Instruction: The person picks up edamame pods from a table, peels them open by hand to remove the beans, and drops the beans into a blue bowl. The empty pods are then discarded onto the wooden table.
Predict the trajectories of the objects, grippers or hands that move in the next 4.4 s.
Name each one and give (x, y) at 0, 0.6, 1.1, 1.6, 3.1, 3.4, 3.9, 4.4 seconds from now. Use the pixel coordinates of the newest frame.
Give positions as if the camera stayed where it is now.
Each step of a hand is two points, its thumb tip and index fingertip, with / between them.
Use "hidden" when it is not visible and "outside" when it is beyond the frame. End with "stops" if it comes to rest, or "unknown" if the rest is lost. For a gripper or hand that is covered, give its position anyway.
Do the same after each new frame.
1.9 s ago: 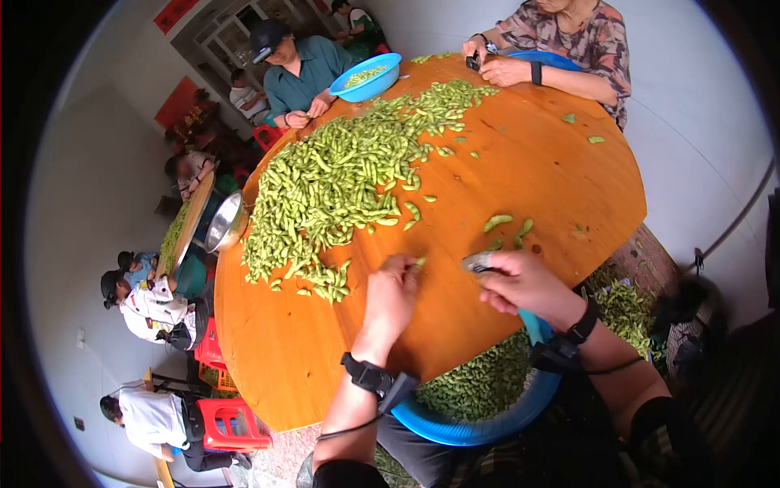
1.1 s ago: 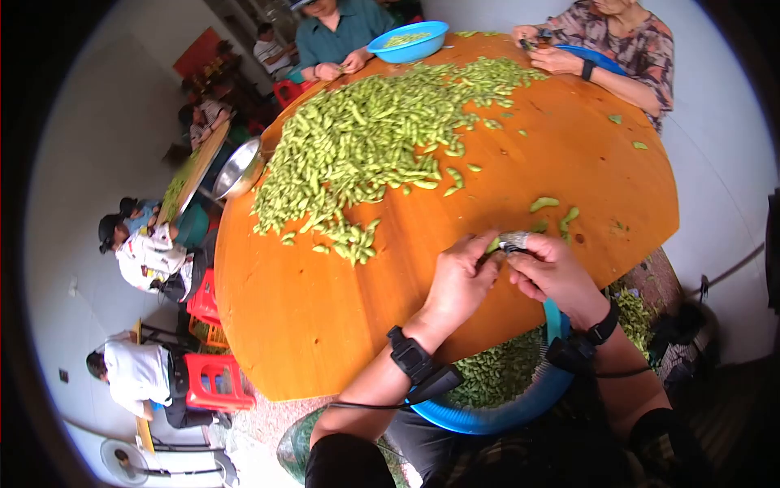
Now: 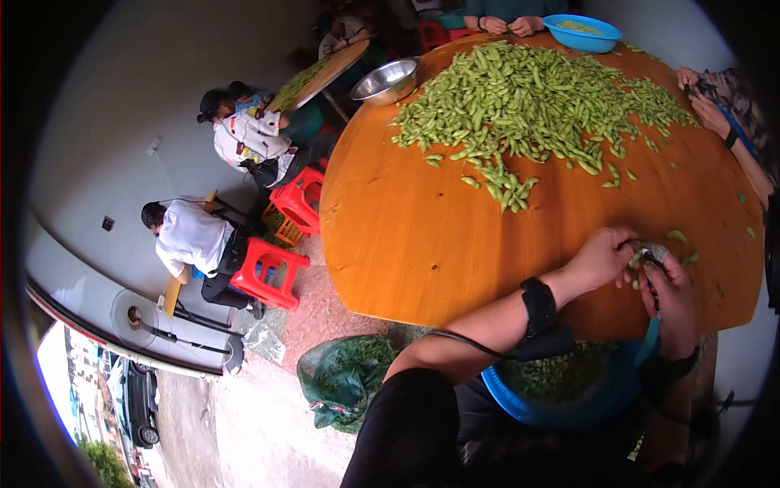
metal pod sheller with teal handle: (654, 296) (664, 287) (664, 287) (663, 293) (702, 295) (704, 296) (707, 304) (718, 305)
left hand: (637, 243)/(641, 252) (624, 250)/(635, 249) (629, 247)/(638, 252) (631, 251)/(640, 253) (626, 334)/(636, 323) (622, 353)/(628, 348) (648, 275)/(647, 270) (587, 401)/(595, 391)
right hand: (649, 261)/(642, 262) (655, 264)/(647, 255) (654, 266)/(648, 262) (653, 266)/(648, 267) (705, 261)/(700, 258) (705, 264)/(700, 264) (711, 268)/(706, 268) (723, 270)/(716, 272)

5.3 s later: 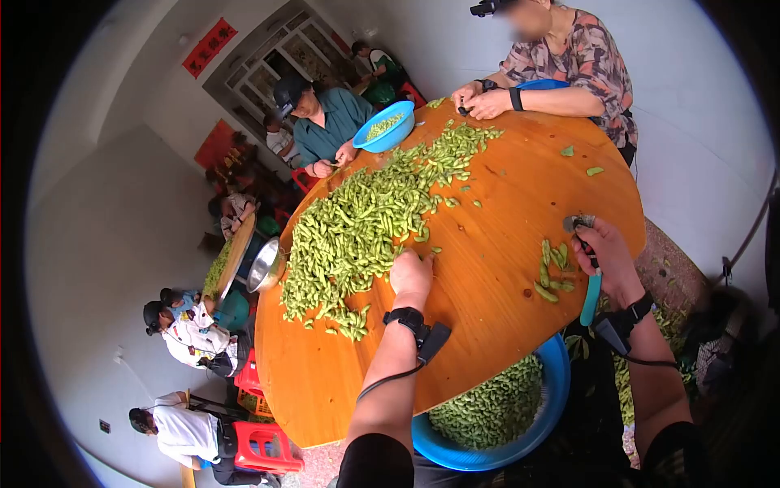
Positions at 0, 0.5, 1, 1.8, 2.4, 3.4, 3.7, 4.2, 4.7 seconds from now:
metal pod sheller with teal handle: (592, 262) (511, 313) (472, 330) (473, 329) (475, 329) (463, 333) (455, 329) (487, 318) (510, 311)
green edamame pod: hidden (439, 303) (446, 311) (448, 309) (448, 310) (445, 305) (440, 300) (463, 277) (482, 282)
left hand: (431, 254)/(413, 260) (443, 309)/(442, 295) (444, 321)/(441, 298) (446, 320)/(446, 296) (440, 321)/(447, 300) (432, 314)/(444, 310) (428, 310)/(436, 310) (436, 324)/(443, 316) (458, 379)/(466, 369)
right hand: (582, 227)/(576, 228) (486, 300)/(473, 298) (449, 323)/(444, 326) (449, 320)/(444, 327) (451, 320)/(443, 324) (439, 317)/(429, 312) (435, 316)/(427, 312) (464, 287)/(461, 285) (487, 286)/(482, 286)

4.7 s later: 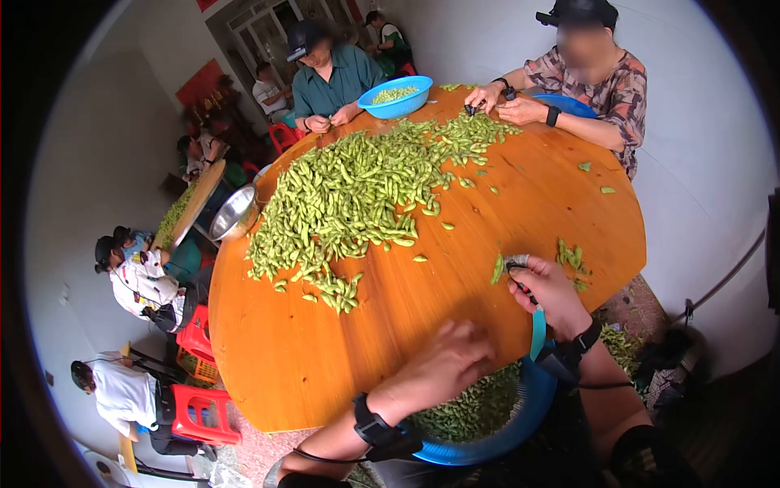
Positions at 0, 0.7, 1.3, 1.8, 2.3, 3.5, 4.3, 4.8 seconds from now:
metal pod sheller with teal handle: (533, 301) (506, 308) (497, 314) (500, 310) (516, 299) (515, 314) (514, 323) (506, 319)
green edamame pod: (497, 268) (481, 269) stops
green edamame pod: hidden (457, 281) (457, 290) (462, 287) (479, 270) (508, 263) stops
green edamame pod: hidden hidden hidden hidden hidden (471, 283) (440, 275) (459, 287)
left hand: (476, 367)/(487, 356) (454, 280)/(463, 275) (456, 297)/(455, 290) (456, 286)/(462, 285) (458, 302)/(463, 289) (470, 298)/(474, 269) (454, 276)/(459, 270) (461, 296)/(462, 263)
right hand: (514, 272)/(507, 272) (481, 294)/(470, 295) (471, 300)/(466, 306) (474, 297)/(465, 294) (492, 280)/(484, 275) (487, 300)/(482, 305) (491, 290)/(478, 301) (475, 306)/(473, 311)

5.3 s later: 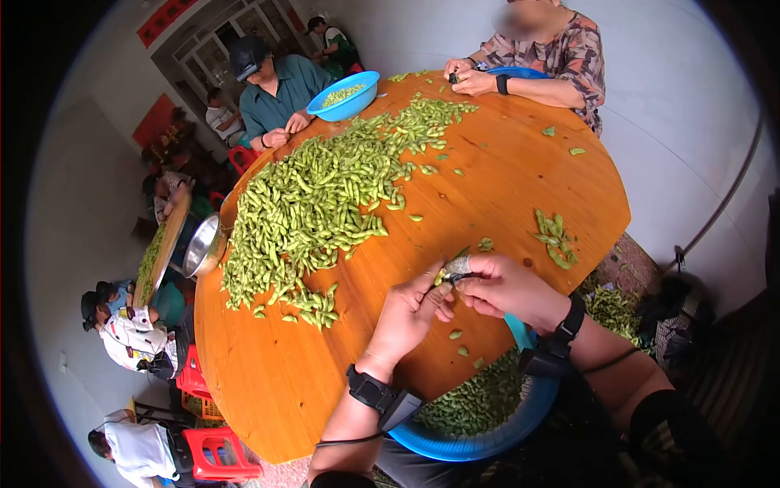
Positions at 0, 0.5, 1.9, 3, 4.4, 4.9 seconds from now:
metal pod sheller with teal handle: (495, 296) (499, 311) (512, 293) (492, 285) (492, 297) (501, 288)
green edamame pod: (439, 277) (443, 292) (505, 248) stops
left hand: (445, 288)/(449, 263) (435, 288)/(450, 273) (454, 282)/(458, 258) (433, 266)/(444, 253) (450, 287)/(446, 258) (448, 278)/(459, 264)
right hand: (460, 287)/(457, 294) (459, 297)/(438, 283) (480, 280)/(468, 284) (464, 270)/(455, 271) (461, 290)/(459, 299) (471, 284)/(463, 287)

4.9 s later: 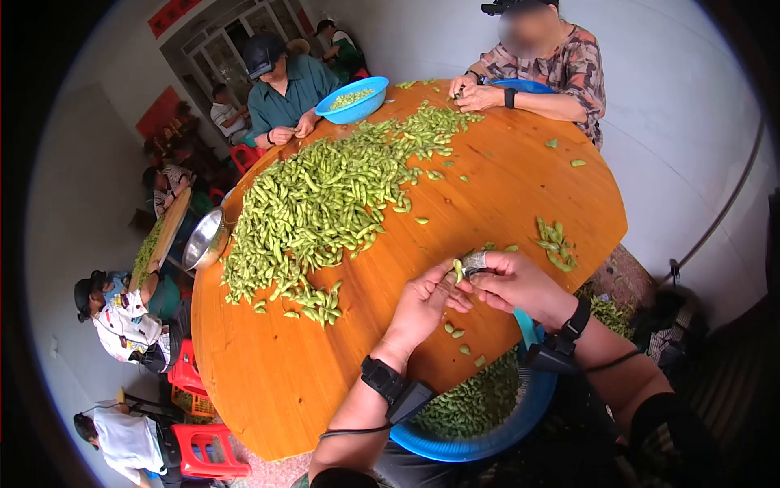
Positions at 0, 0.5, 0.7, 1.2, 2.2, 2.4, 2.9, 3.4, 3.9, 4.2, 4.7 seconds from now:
metal pod sheller with teal handle: (505, 288) (502, 297) (500, 296) (498, 303) (549, 272) (553, 271) (533, 286) (499, 306) stops
green edamame pod: hidden hidden hidden hidden hidden hidden (471, 273) (455, 290) stops
left hand: (454, 277)/(465, 265) (457, 282)/(464, 273) (450, 281)/(458, 269) (455, 286)/(453, 282) (459, 331)/(466, 322) (422, 237)/(427, 227) (460, 272)/(458, 267) (454, 298)/(451, 294) (456, 296)/(456, 295) (446, 284)/(452, 278) (440, 298)/(443, 283)
right hand: (477, 283)/(469, 286) (473, 288)/(464, 287) (471, 281)/(465, 280) (477, 292)/(477, 290) (537, 260)/(540, 260) (537, 262)/(538, 263) (510, 275)/(494, 274) (471, 300)/(465, 307) (472, 300)/(463, 299) (471, 296)/(462, 298) (471, 300)/(460, 292)

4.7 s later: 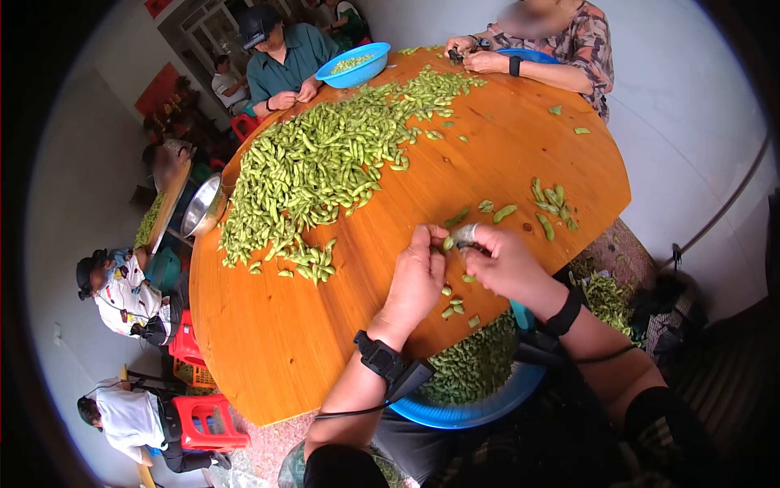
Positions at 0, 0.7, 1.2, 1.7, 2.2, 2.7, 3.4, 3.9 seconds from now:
metal pod sheller with teal handle: (495, 266) (543, 242) (614, 264) (638, 276) (604, 265) (502, 263) (494, 269) (497, 261)
green edamame pod: (448, 244) (484, 270) hidden hidden hidden hidden hidden hidden
left hand: (433, 254)/(437, 239) (492, 341)/(498, 329) (521, 258)/(503, 202) (436, 160)/(432, 148) (393, 195)/(389, 193) (450, 253)/(447, 224) (441, 247)/(445, 229) (426, 231)/(444, 225)
right hand: (465, 256)/(454, 247) (526, 231)/(520, 230) (606, 240)/(603, 244) (630, 248)/(632, 261) (590, 251)/(578, 246) (471, 246)/(463, 255) (457, 244)/(448, 245) (461, 238)/(446, 238)

